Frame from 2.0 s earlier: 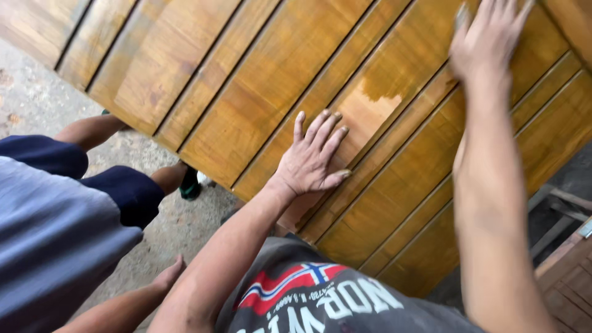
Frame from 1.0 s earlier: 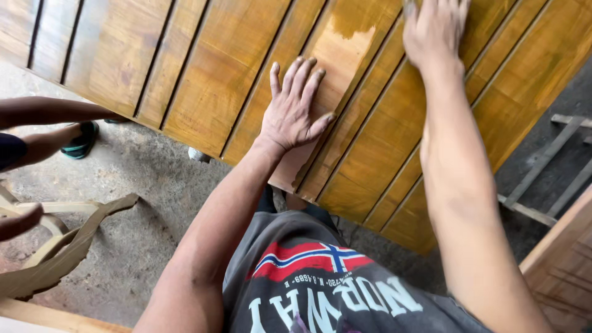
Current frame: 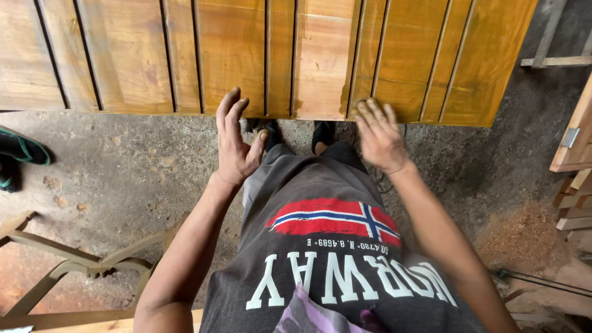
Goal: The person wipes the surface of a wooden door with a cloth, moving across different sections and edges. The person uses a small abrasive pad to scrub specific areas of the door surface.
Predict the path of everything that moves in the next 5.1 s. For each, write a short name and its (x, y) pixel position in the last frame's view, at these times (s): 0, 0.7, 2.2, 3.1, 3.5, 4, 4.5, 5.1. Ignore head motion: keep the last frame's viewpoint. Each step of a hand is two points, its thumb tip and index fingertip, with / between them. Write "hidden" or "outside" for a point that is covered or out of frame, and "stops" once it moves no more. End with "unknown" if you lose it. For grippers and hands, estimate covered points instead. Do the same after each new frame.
small stained brown cloth: (363, 107) (332, 119) (312, 82) (302, 18) (301, 89) (332, 78) outside outside
left hand: (266, 131)/(242, 100) (233, 142)/(213, 120) (263, 145)/(256, 126) (218, 137)/(200, 122) (219, 153)/(200, 138) (208, 145)/(192, 128) (221, 140)/(209, 124) (220, 140)/(211, 123)
right hand: (358, 132)/(356, 114) (317, 122)/(312, 123) (330, 82)/(333, 65) (289, 67)/(298, 25) (305, 103)/(299, 91) (338, 92)/(336, 79) outside (321, 20)/outside

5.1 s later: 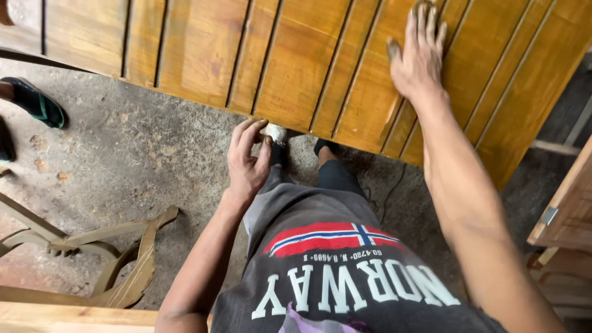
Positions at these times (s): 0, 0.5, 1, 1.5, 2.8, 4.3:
small stained brown cloth: (424, 11) (429, 19) (377, 87) (360, 61) hidden (338, 113)
left hand: (266, 138)/(263, 120) (273, 138)/(269, 118) (284, 140)/(276, 121) (257, 141)/(243, 123) (277, 136)/(264, 119) (341, 103)/(335, 106)
right hand: (385, 52)/(411, 23) (393, 50)/(422, 20) (363, 113)/(370, 75) (341, 95)/(355, 48) unknown

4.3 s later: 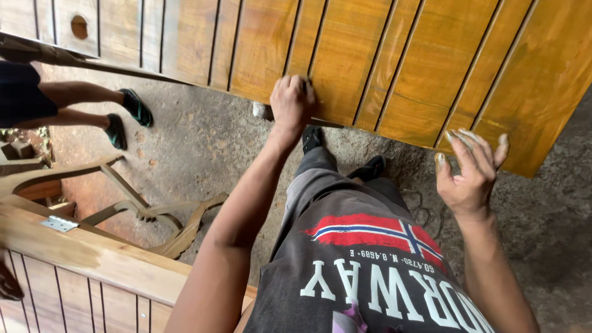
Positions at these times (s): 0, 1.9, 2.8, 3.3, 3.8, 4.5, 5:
small stained brown cloth: (308, 91) (328, 1) (323, 100) (282, 80) (311, 101) (354, 131) (410, 148)
left hand: (308, 80)/(302, 83) (312, 3)/outside (318, 106)/(331, 102) (285, 88)/(292, 84) (358, 1)/outside (343, 131)/(345, 130) (342, 133)/(353, 105)
right hand: (438, 155)/(447, 138) (424, 139)/(431, 126) (422, 194)/(431, 183) (428, 189)/(436, 180) (409, 164)/(418, 151) (371, 137)/(374, 133) (413, 150)/(415, 150)

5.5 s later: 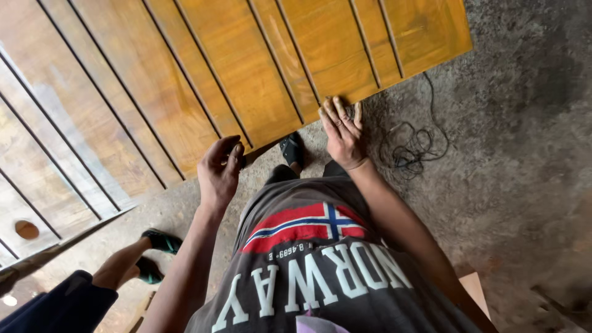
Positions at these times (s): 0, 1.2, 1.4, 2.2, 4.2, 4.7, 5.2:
small stained brown cloth: (344, 109) (434, 70) (375, 92) (229, 168) hidden (209, 154) (229, 163)
left hand: (240, 146)/(238, 139) (276, 186)/(271, 179) (257, 195)/(252, 186) (196, 231)/(193, 225) (218, 229)/(215, 224) (187, 216)/(172, 203) (219, 177)/(209, 163)
right hand: (329, 117)/(321, 110) (432, 69)/(437, 57) (370, 98)/(366, 89) (235, 171)/(229, 170) (99, 208)/(101, 213) (208, 154)/(196, 148) (229, 161)/(230, 151)

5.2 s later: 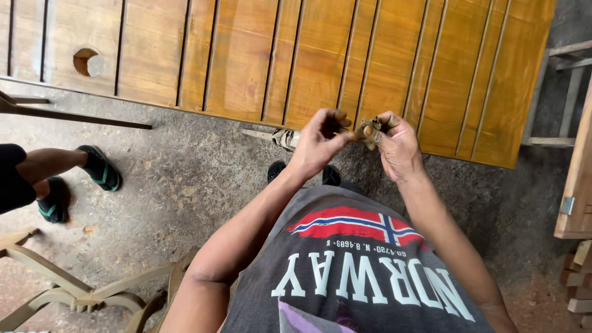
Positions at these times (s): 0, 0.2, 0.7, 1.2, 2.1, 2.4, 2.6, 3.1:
small stained brown cloth: (368, 130) (366, 135) (367, 135) (366, 134) (374, 129) (360, 125) (357, 131) (408, 122)
left hand: (350, 136)/(345, 121) (356, 138)/(355, 134) (354, 135)/(352, 129) (349, 142)/(350, 133) (348, 112)/(346, 119) (358, 130)/(363, 128) (351, 126)/(354, 124) (348, 131)/(341, 120)
right hand: (372, 128)/(374, 122) (371, 134)/(372, 128) (375, 131)/(375, 122) (386, 122)/(388, 119) (397, 128)/(395, 128) (371, 140)/(377, 120) (363, 142)/(366, 139) (419, 121)/(424, 111)

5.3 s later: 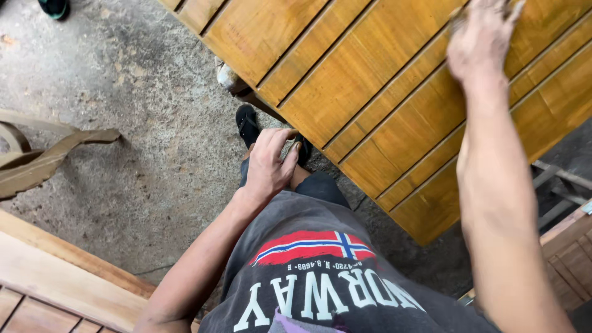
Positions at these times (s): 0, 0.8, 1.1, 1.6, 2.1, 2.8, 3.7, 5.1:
small stained brown cloth: (461, 19) (412, 106) (398, 130) (412, 121) outside hidden (563, 64) hidden
left hand: (297, 147)/(294, 132) (302, 126)/(305, 109) (291, 121)/(298, 103) (312, 120)/(319, 106) (326, 97)/(331, 80) (333, 91)/(342, 73) (363, 106)/(373, 90) (353, 107)/(360, 90)
right hand: (445, 38)/(466, 5) (499, 22)/outside (370, 160)/(388, 137) (377, 121)/(413, 107) (491, 22)/outside (519, 33)/(558, 11) (500, 67)/(540, 53) (576, 20)/(573, 29)

